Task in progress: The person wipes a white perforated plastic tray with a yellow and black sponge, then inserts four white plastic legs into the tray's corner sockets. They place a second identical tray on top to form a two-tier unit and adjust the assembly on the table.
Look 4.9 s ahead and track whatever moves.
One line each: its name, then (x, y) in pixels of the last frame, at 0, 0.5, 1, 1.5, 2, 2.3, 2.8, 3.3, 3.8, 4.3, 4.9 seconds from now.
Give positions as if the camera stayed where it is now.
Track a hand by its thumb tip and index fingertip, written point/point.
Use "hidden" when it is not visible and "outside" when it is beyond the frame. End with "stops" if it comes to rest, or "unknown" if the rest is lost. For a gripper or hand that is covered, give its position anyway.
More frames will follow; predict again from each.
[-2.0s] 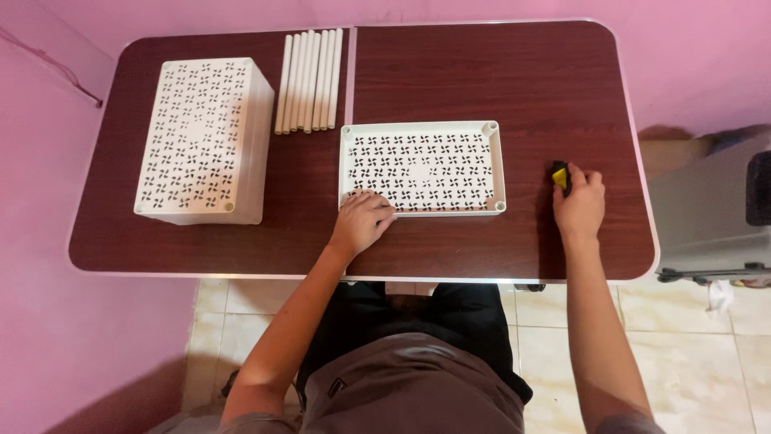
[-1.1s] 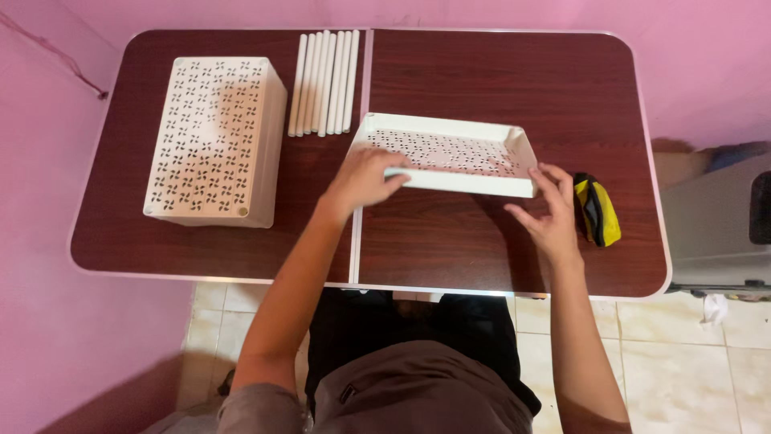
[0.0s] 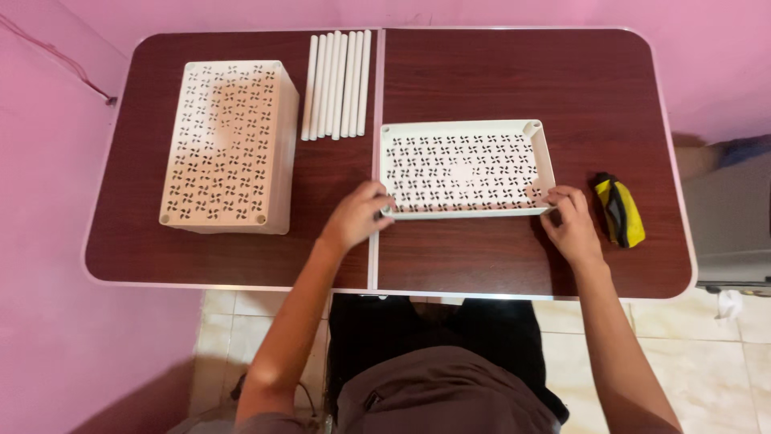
white perforated plastic tray: (465, 170) (457, 158) (450, 155) (444, 147) stops
white plastic leg: (364, 83) (364, 83) (364, 83) (364, 83) (369, 77) (378, 80) (386, 82) (495, 115) (539, 172) (519, 194) (518, 181)
white plastic leg: (357, 83) (357, 83) (357, 83) (357, 83) (355, 78) (359, 80) (360, 78) (363, 87) (365, 149) (377, 172) (395, 179)
white plastic leg: hidden hidden hidden hidden hidden hidden (345, 73) (357, 82) (366, 127) (376, 145) (396, 141)
white plastic leg: hidden hidden hidden hidden hidden hidden hidden hidden (356, 129) (361, 133) (382, 149)
left hand: (393, 221)/(395, 208) (455, 247)/(452, 226) (411, 214)/(408, 204) (346, 142)/(344, 131) (349, 128)/(347, 117) (350, 123)/(342, 106) (357, 114)/(354, 100) (362, 115)/(355, 104) (376, 178)/(375, 158) (388, 198)/(383, 178) (395, 197)/(389, 172)
right hand: (541, 216)/(546, 199) (504, 178)/(533, 151) (491, 182)/(497, 150) (397, 123)/(396, 105) (362, 105)/(372, 88) (361, 101)/(375, 97) (375, 98)/(380, 94) (478, 156)/(482, 135) (507, 215)/(511, 193) (496, 225)/(501, 204) (493, 206)/(494, 190)

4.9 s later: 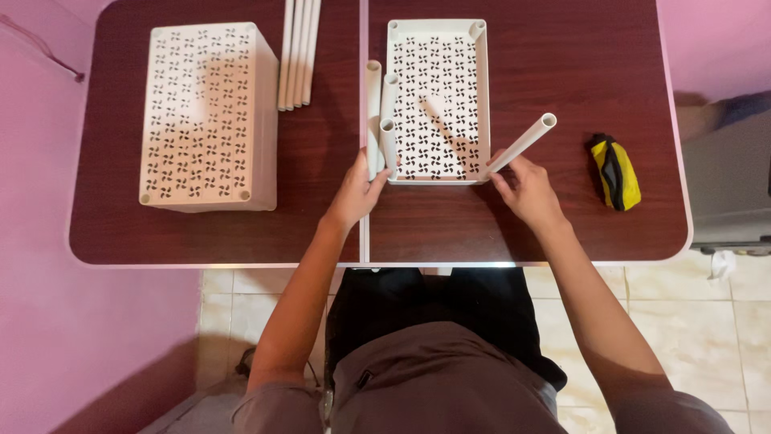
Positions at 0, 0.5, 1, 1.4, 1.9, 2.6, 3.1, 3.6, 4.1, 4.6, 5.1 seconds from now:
white perforated plastic tray: (438, 102) (438, 102) (436, 97) (432, 105) (438, 107) (467, 124) (466, 132) (455, 139) (469, 121) (477, 115) (484, 100)
white plastic leg: (518, 147) (516, 149) (514, 135) (521, 146) outside stops
white plastic leg: (389, 149) (395, 144) (395, 144) (404, 154) (453, 165) (589, 155) (622, 75) (604, 93) (621, 50) (614, 22) (614, 22)
white plastic leg: (388, 108) (362, 121) (379, 146) (393, 146) (387, 99) (363, 54) (395, 82) (390, 101) (378, 125) (390, 113) (454, 125)
white plastic leg: (373, 118) (341, 112) (376, 146) (389, 151) (378, 95) (349, 43) (383, 70) (364, 85) (362, 103) (373, 97) (439, 104)
left hand: (389, 169)/(382, 142) (370, 167)/(367, 151) (393, 173)/(381, 160) (401, 181)/(391, 169) (369, 128)/(373, 124) (353, 96)/(357, 85) (379, 120)/(378, 108) (385, 145)/(390, 126) (379, 156)/(381, 139) (397, 149)/(395, 128) (452, 164)/(455, 146)
right hand: (492, 175)/(493, 158) (493, 173)/(494, 155) (486, 168)/(486, 157) (496, 166)/(496, 153) (445, 198)/(454, 171) (536, 183)/(536, 176) (561, 124)/(576, 103) (534, 141)/(566, 121) (565, 103)/(582, 90) (512, 140)/(521, 130) (439, 192)/(438, 185)

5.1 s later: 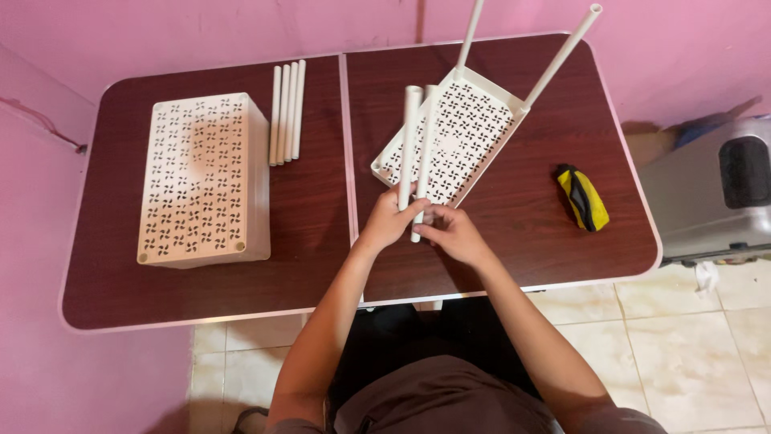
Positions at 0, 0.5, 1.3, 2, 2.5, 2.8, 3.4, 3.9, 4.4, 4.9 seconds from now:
white plastic leg: (424, 164) (510, 153) (481, 178) (476, 190) (473, 178) (469, 183) (468, 193) (467, 202) (464, 197) (459, 189)
white plastic leg: (408, 147) (339, 123) (358, 113) (364, 107) (364, 105) (368, 105) (359, 128) (381, 115) (374, 121) (371, 119)
left hand: (426, 199)/(427, 183) (356, 166)/(358, 162) (378, 154)/(378, 136) (378, 153)/(380, 135) (379, 153)/(377, 137) (382, 153)/(374, 135) (383, 154)/(374, 143) (387, 154)/(380, 136) (385, 157)/(377, 145) (380, 154)/(370, 157)
right hand: (418, 227)/(416, 220) (462, 199)/(461, 189) (448, 210)/(448, 199) (447, 214)/(447, 203) (448, 214)/(446, 202) (445, 213)/(445, 199) stops

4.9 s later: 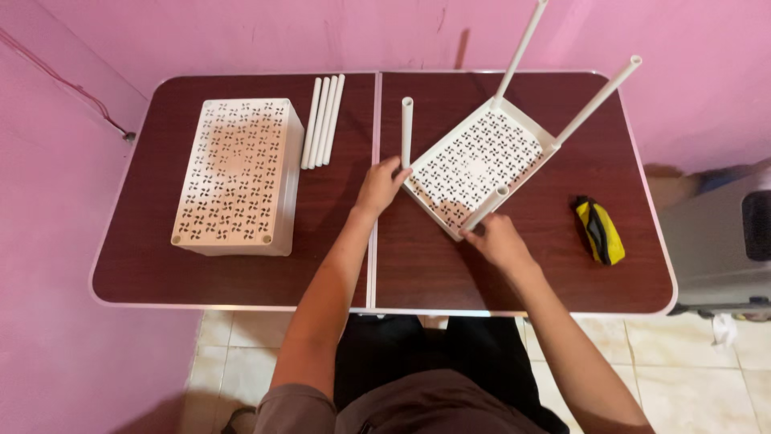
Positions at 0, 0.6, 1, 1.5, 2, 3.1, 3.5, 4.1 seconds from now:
white perforated plastic tray: (479, 168) (482, 168) (484, 169) (465, 184) (453, 207) stops
white perforated plastic tray: (234, 170) (234, 170) (234, 170) (234, 170) (234, 170) (250, 160) (244, 161) (237, 167)
white plastic leg: (483, 211) (485, 210) (486, 213) (420, 201) (381, 202) stops
white plastic leg: (406, 135) (407, 135) (409, 137) (378, 117) stops
left hand: (410, 169)/(399, 172) (411, 175)/(406, 167) (410, 176)/(407, 166) (406, 212)/(405, 192) (389, 219)/(388, 211) (209, 229)/(193, 219) (194, 223)/(188, 216) (191, 236)/(189, 217)
right hand: (463, 233)/(467, 222) (462, 236)/(469, 223) (461, 235)/(465, 222) (410, 234)/(421, 224) (391, 234)/(396, 222) (293, 221)/(306, 196) (298, 216)/(304, 193) (296, 216)/(294, 191)

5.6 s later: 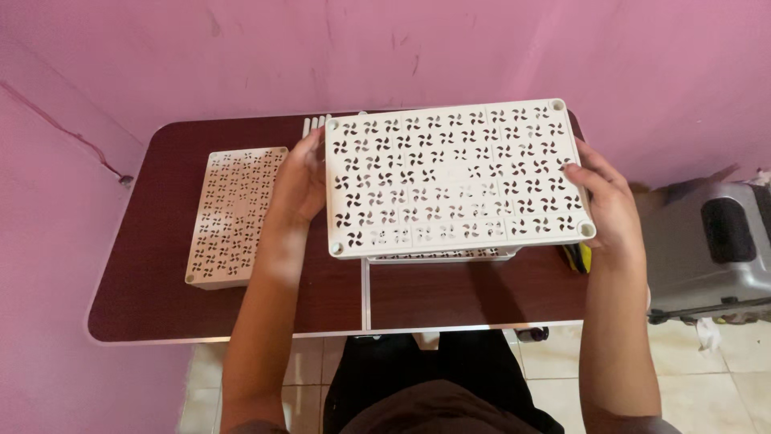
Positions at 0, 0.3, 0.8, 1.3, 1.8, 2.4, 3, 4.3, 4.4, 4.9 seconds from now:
white perforated plastic tray: (455, 178) (460, 130) (468, 129) (466, 137) (471, 141) (472, 139) (462, 133) stops
white plastic leg: (362, 226) (362, 226) (362, 226) (362, 226) (362, 226) (362, 226) (362, 226) (355, 211) (354, 213) (360, 219)
left hand: (314, 131)/(337, 128) (350, 115)/(344, 90) (362, 113)/(357, 94) (367, 115)/(361, 95) (370, 121)/(362, 97) (346, 133)/(349, 117) (367, 142)/(366, 128) (364, 199)/(354, 184) (373, 207)/(339, 178) (380, 205)/(368, 185)
right hand: (571, 167)/(569, 140) (567, 122)/(562, 109) (569, 119)/(564, 108) (568, 123)/(560, 114) (569, 126)/(561, 116) (574, 130)/(567, 120) (403, 211)/(381, 165) (392, 200)/(365, 173) (397, 200)/(367, 172) (398, 202)/(368, 175)

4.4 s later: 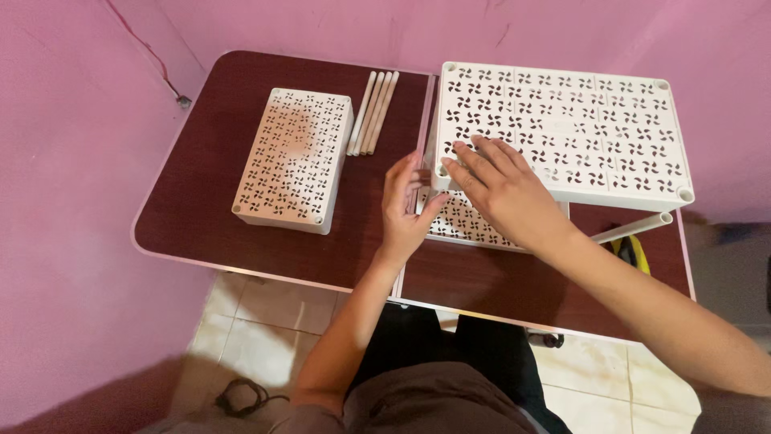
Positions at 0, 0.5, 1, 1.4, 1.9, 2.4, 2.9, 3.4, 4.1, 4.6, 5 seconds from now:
white perforated plastic tray: (560, 128) (561, 133) (553, 135) (564, 148) (567, 143) (560, 149) (558, 149) (563, 151) (563, 151) (563, 151) (573, 156)
white plastic leg: (628, 230) (628, 230) (628, 230) (642, 251) (649, 252) (641, 252) (633, 252) (625, 252) (625, 257) (629, 256) (631, 262)
white plastic leg: (422, 200) (426, 208) (431, 215) (434, 220) (434, 220) (434, 220) (434, 220) (434, 220) (434, 220) (434, 220) hidden
left hand: (444, 198)/(416, 161) (449, 197)/(444, 174) (442, 198)/(439, 175) (613, 251)/(659, 217) (671, 219)/(706, 198) (648, 230)/(698, 212) (646, 237)/(684, 217) outside outside unknown
right hand: (473, 196)/(449, 161) (474, 199)/(450, 164) (607, 212)/(662, 179) (648, 240)/(663, 216) (648, 238)/(659, 218) (643, 235)/(659, 212) (641, 234)/(659, 214) (646, 238)/(666, 219) (646, 243)/(667, 222) (651, 241)/(670, 223) (648, 253)/(651, 239)

